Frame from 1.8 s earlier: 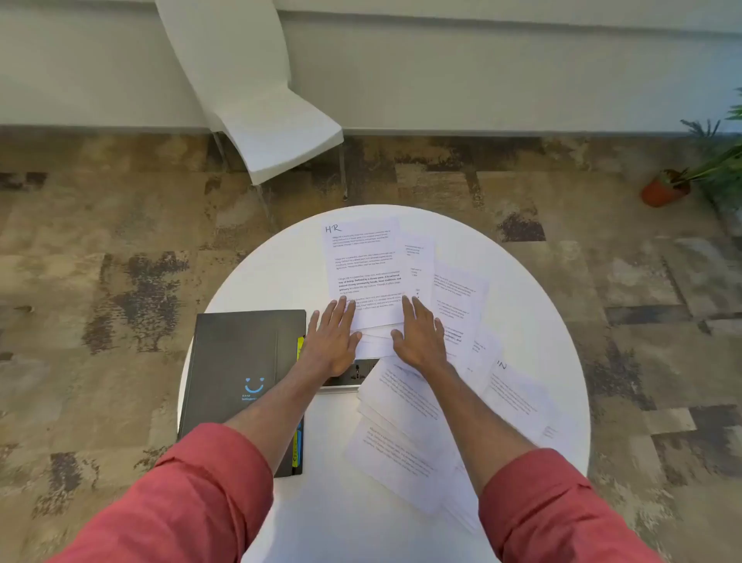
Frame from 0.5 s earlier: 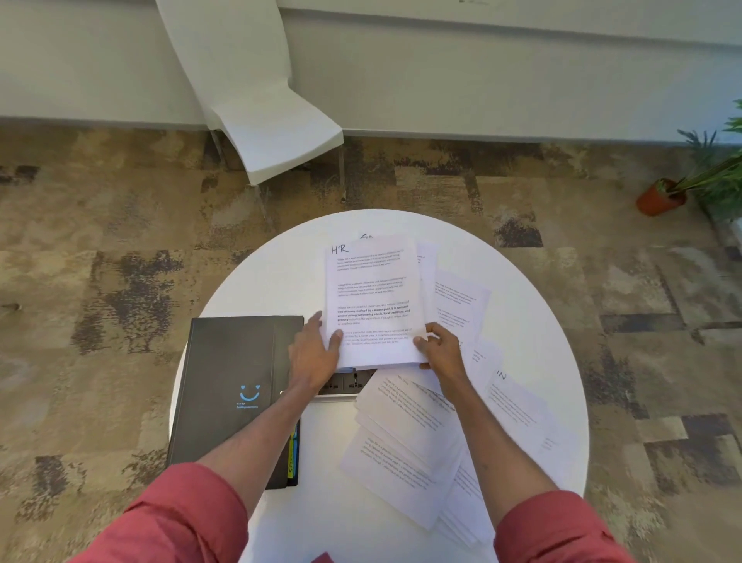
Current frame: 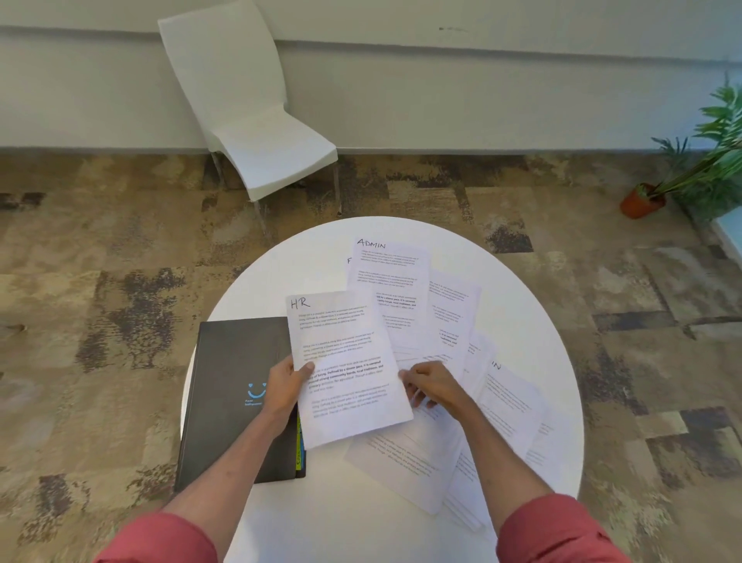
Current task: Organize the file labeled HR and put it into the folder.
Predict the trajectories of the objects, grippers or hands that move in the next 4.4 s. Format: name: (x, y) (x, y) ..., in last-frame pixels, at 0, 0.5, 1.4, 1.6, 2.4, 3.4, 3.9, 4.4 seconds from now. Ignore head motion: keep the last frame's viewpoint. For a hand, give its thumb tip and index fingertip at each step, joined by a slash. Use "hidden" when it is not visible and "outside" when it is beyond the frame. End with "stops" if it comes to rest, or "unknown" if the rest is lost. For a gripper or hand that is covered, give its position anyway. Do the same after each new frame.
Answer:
printed sheet labeled HR: (345, 364) (315, 400) (315, 413) (319, 410) (324, 423) (321, 412) stops
printed sheet labeled ADMIN: (388, 297) (385, 298) (403, 299) (401, 303) (387, 336) (355, 327) stops
printed sheet labeled SPORTS: hidden hidden hidden hidden (400, 273) (404, 296) (402, 295) (389, 291)
left hand: (312, 367)/(315, 357) (282, 402)/(286, 391) (281, 413)/(289, 403) (285, 411)/(293, 400) (289, 426)/(296, 415) (287, 413)/(293, 402) stops
right hand: (404, 374)/(408, 388) (409, 337)/(435, 335) (437, 349)/(440, 345) (446, 345)/(447, 344) (430, 383)/(431, 379) (426, 343)/(444, 341) (419, 344)/(438, 341) (418, 342)/(417, 335)

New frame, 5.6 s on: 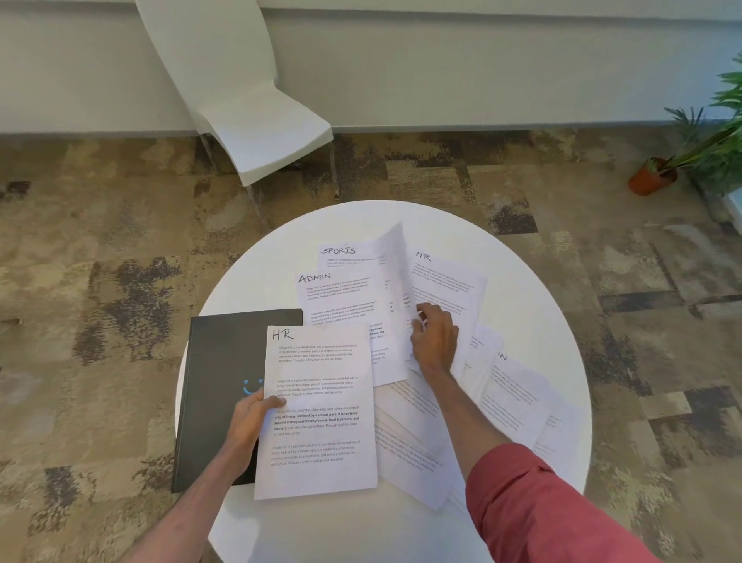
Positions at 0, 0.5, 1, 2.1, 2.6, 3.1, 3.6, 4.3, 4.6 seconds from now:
printed sheet labeled HR: (317, 407) (319, 403) (326, 403) (358, 402) (350, 416) (323, 424) hidden hidden hidden
printed sheet labeled SPORTS: (373, 276) (366, 294) stops
printed sheet labeled HR: (446, 301) (443, 308) (444, 316) (501, 342) (403, 413) (376, 419) (342, 403) (341, 408) (346, 412)
printed sheet labeled ADMIN: hidden hidden (430, 403) (430, 403) (430, 403) (430, 403) (445, 376) (474, 391) (514, 371)
left hand: (283, 406)/(290, 396) (284, 403)/(289, 393) (291, 402)/(296, 393) (324, 405)/(326, 392) (341, 409)/(345, 398) (334, 420)/(337, 398) (306, 411)/(308, 390) (308, 418)/(307, 395) (311, 421)/(312, 397)
right hand: (419, 328)/(417, 315) (448, 331)/(460, 322) (445, 342)/(481, 344) (539, 376)/(537, 381) (451, 408)/(451, 407) (441, 416)/(445, 411) (438, 414)/(483, 421) (511, 440)/(507, 433) (542, 419)/(538, 414)

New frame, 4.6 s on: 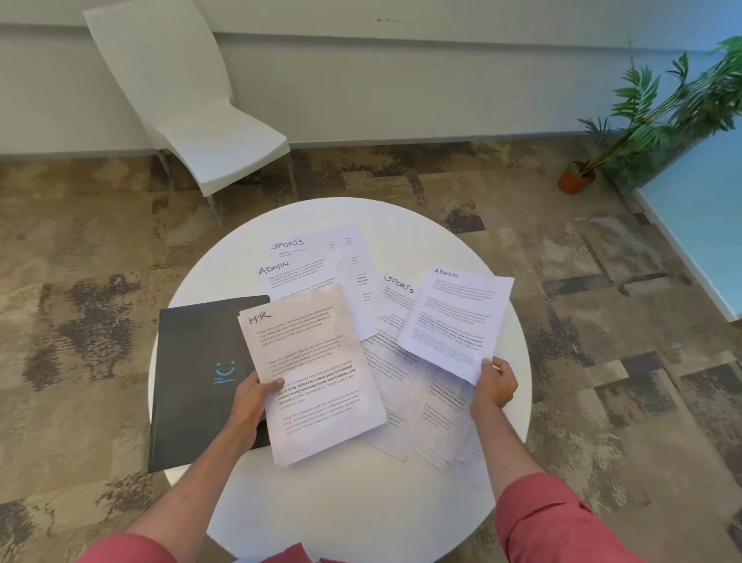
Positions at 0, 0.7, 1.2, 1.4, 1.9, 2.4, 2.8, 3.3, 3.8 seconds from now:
printed sheet labeled HR: (313, 373) (288, 374) (301, 375) (300, 374) (311, 380) (315, 381) (294, 385) (288, 375) (297, 383)
printed sheet labeled ADMIN: (456, 324) (368, 300) (401, 301) stops
printed sheet labeled SPORTS: (392, 331) (392, 331) (415, 333) (423, 340) (436, 355) (446, 334) (367, 297) (345, 298) (345, 298)
left hand: (282, 387)/(282, 367) (260, 389)/(259, 369) (270, 389)/(270, 369) (270, 390)/(270, 370) (281, 393)/(282, 373) (284, 396)/(286, 375) (263, 400)/(261, 381) (259, 391)/(257, 373) (266, 397)/(265, 378)
right hand: (484, 365)/(481, 362) (413, 345)/(418, 338) (425, 373)/(448, 373) (439, 378)/(457, 378) (451, 383)/(457, 381) (480, 367)/(482, 349) (406, 329)/(396, 316) (409, 338)/(416, 329) (413, 372)/(442, 373)

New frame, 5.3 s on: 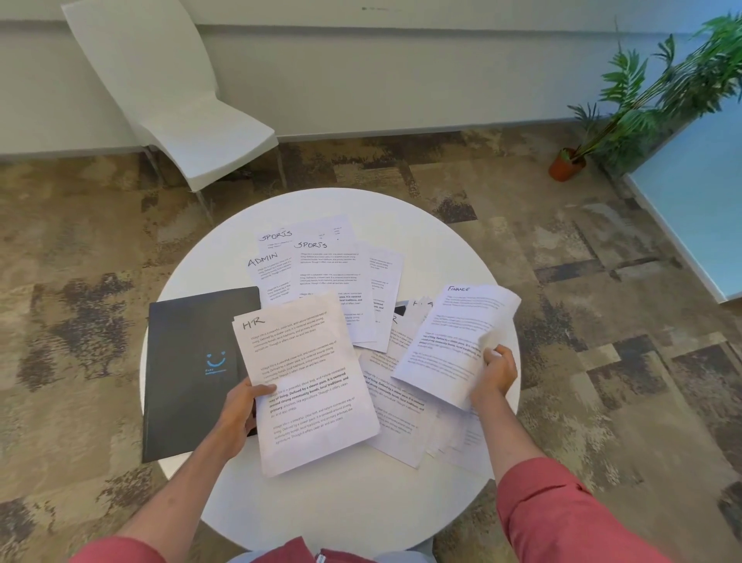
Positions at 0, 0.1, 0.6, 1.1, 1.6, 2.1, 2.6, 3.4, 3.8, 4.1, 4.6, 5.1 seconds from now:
printed sheet labeled HR: (305, 381) (303, 381) (290, 373) (275, 368) (303, 371) (307, 381) (324, 388) (333, 391) (319, 392) (302, 392) (305, 379) hidden
text sheet labeled Finance: (453, 342) (454, 328) (383, 263) (357, 270) (372, 279) stops
printed sheet labeled HR: (400, 406) (400, 406) (400, 406) (400, 406) (393, 380) (412, 392) (437, 396) (467, 396) (377, 398) (357, 394) (360, 394) (349, 396)
printed sheet labeled ADMIN: (446, 425) (446, 425) (446, 425) (446, 425) (446, 425) (446, 425) (446, 425) (446, 425) (446, 425) (446, 425) (446, 425) (440, 374)
left hand: (275, 395)/(275, 376) (273, 395)/(274, 375) (259, 387)/(260, 368) (245, 382)/(245, 368) (273, 383)/(275, 365) (276, 393)/(278, 375) (294, 399)/(294, 380) (303, 398)/(297, 383) (314, 390)/(311, 375) (322, 387)/(316, 369) (323, 376)/(324, 367) (310, 390)/(312, 369)
right hand: (482, 356)/(484, 347) (471, 342)/(476, 335) (420, 287)/(420, 280) (403, 287)/(408, 277) (422, 359)/(452, 364) (448, 381)/(455, 375) (463, 401)/(466, 396) (481, 365)/(480, 361) (408, 359)/(406, 359) (398, 361)/(398, 353) (395, 363)/(396, 354) (436, 369)/(445, 366)

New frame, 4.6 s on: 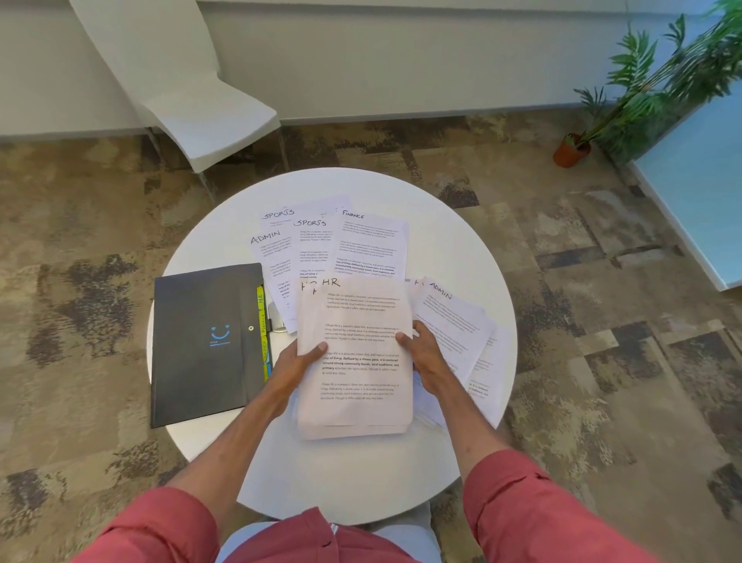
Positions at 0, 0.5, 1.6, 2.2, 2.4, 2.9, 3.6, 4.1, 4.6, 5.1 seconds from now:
printed sheet labeled HR: (361, 352) (342, 362) (331, 359) (306, 352) (300, 351) (320, 352) (331, 361) (335, 366) (311, 373) (300, 367)
printed sheet labeled ADMIN: (450, 337) (455, 339) (494, 333) (394, 274) (370, 264) (368, 250) stops
printed sheet labeled SPORTS: hidden hidden (440, 326) (440, 326) (440, 326) (428, 339) (453, 350) (462, 357) (412, 317) (360, 265)
left hand: (325, 346)/(325, 338) (312, 360)/(314, 341) (299, 360)/(300, 341) (273, 357)/(277, 337) (266, 358)/(269, 336) (288, 357)/(291, 338) (300, 363)/(303, 344) (302, 368)/(303, 350) (276, 381)/(280, 361) (264, 372)/(267, 351)
right hand: (395, 336)/(397, 328) (435, 343)/(444, 341) (506, 363)/(508, 354) (417, 307)/(416, 287) (396, 305)/(392, 292) (437, 355)/(473, 364) (467, 373)/(470, 384) (489, 370)/(486, 366) (432, 329)/(435, 308) (406, 318)/(411, 303)

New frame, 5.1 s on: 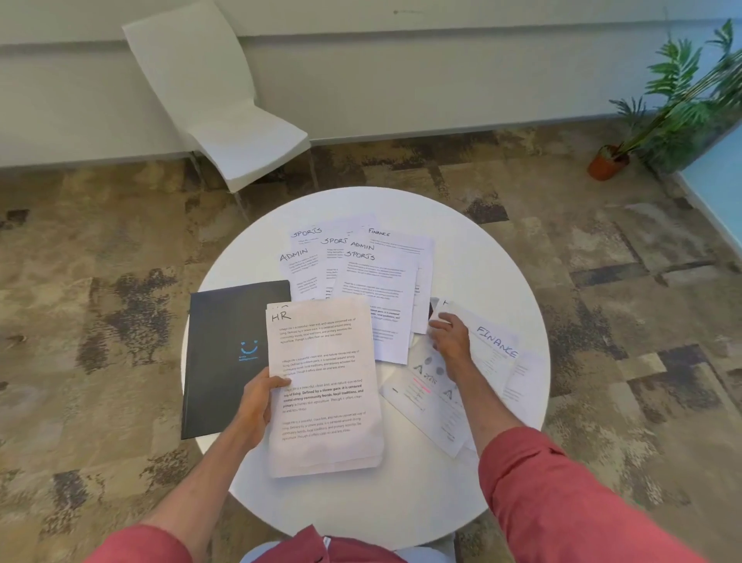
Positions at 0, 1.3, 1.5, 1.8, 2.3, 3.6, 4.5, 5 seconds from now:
printed sheet labeled HR: (323, 384) (355, 379) (353, 379) (342, 379) (325, 375) (359, 380) (360, 383) (355, 385)
illustrated sheet labeled FINANCE: (450, 381) (480, 380) (495, 369) (467, 335) (408, 299) (391, 275) stops
printed sheet labeled HR: hidden (451, 333) (451, 333) (451, 333) (451, 333) (491, 375) (515, 364) (418, 399)
left hand: (288, 389)/(293, 368) (322, 380)/(324, 361) (320, 380)/(322, 362) (309, 382)/(313, 362) (292, 380)/(295, 362) (326, 382)/(328, 365) (331, 384)/(330, 368) (339, 384)/(340, 367)
right hand: (430, 338)/(436, 322) (522, 392)/(513, 396) (534, 378)/(528, 376) (511, 344)/(504, 342) (438, 318)/(438, 303) (499, 397)/(498, 404) (527, 384)/(529, 377) (451, 376)/(455, 378)

